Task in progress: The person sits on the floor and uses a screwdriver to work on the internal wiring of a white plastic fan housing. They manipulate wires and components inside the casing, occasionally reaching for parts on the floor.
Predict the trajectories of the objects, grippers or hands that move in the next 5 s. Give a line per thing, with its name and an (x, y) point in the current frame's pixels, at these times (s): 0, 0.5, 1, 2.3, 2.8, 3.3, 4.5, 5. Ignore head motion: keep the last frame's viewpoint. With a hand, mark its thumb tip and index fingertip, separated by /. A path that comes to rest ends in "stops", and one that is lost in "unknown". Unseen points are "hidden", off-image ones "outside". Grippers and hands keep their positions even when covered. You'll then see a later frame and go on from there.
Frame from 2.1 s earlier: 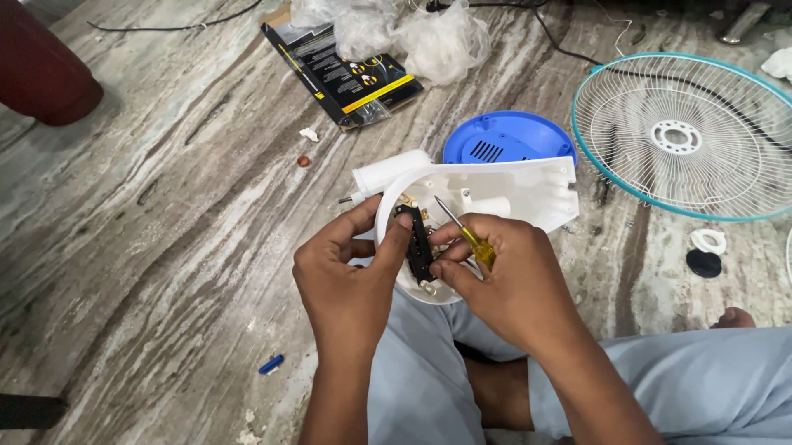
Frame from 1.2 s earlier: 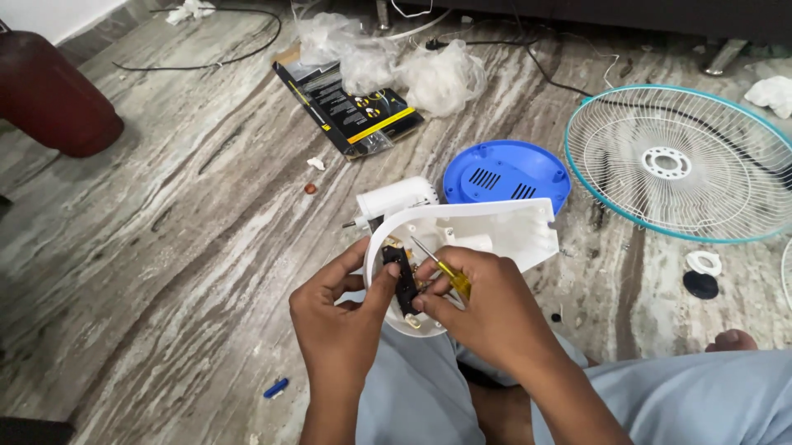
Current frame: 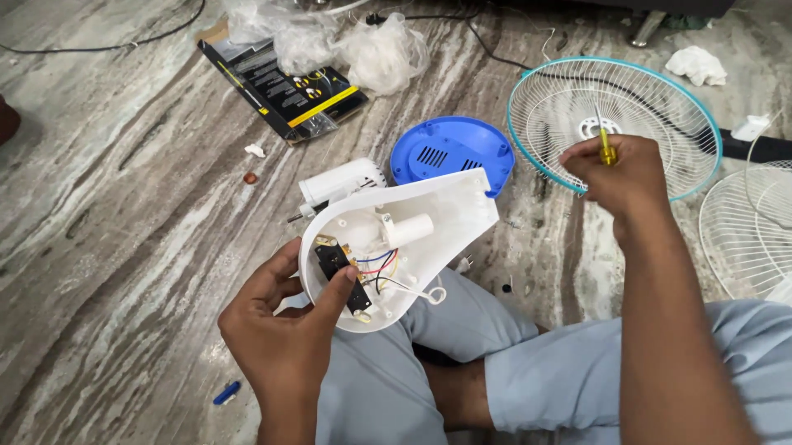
white plastic fan housing: (394, 241) (395, 237) (399, 239) (411, 241) (406, 241) (401, 243) (427, 234) (425, 234)
yellow-handled screwdriver: (606, 146) (574, 194) (559, 200) (559, 203) (571, 193) (497, 236) (414, 261) (392, 273)
left hand: (347, 270)/(299, 239) (354, 264)/(306, 236) (359, 261)/(312, 235) (371, 268)/(326, 244) (367, 271)/(321, 245) (363, 272)/(319, 247) (379, 281)/(339, 254) (376, 281)/(338, 254)
right hand: (566, 166)/(564, 163) (567, 200)/(576, 204) (556, 218)/(567, 209) (561, 220)/(564, 215) (551, 195)/(550, 195) (443, 221)/(448, 219) (375, 260)/(379, 248) (366, 261)/(373, 245)

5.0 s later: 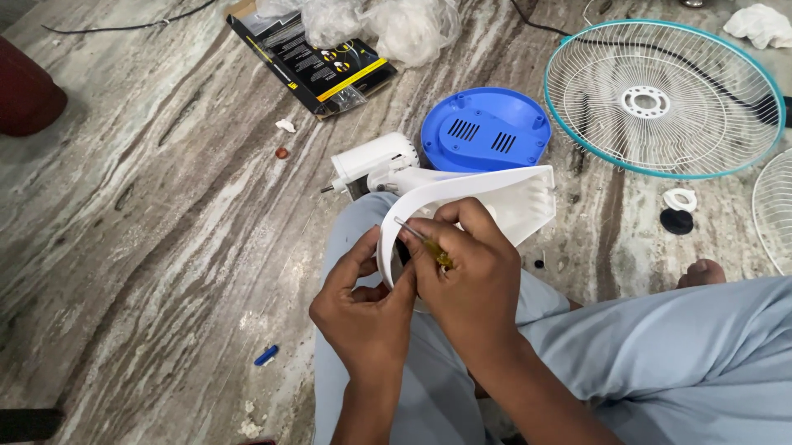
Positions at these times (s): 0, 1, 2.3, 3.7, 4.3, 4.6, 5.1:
white plastic fan housing: (468, 208) (466, 209) (463, 207) (451, 220) (435, 209) stops
yellow-handled screwdriver: (433, 248) (427, 249) (418, 254) (476, 253) (437, 267) (440, 263) (444, 264)
left hand: (414, 256)/(375, 227) (412, 258)/(375, 226) (407, 257)/(371, 224) (407, 249)/(369, 223) (393, 243)/(358, 223) (400, 244)/(355, 221) (402, 245)/(366, 220)
right hand: (405, 235)/(414, 219) (402, 240)/(414, 223) (401, 235)/(412, 223) (462, 262)/(474, 235) (427, 272)/(439, 248) stops

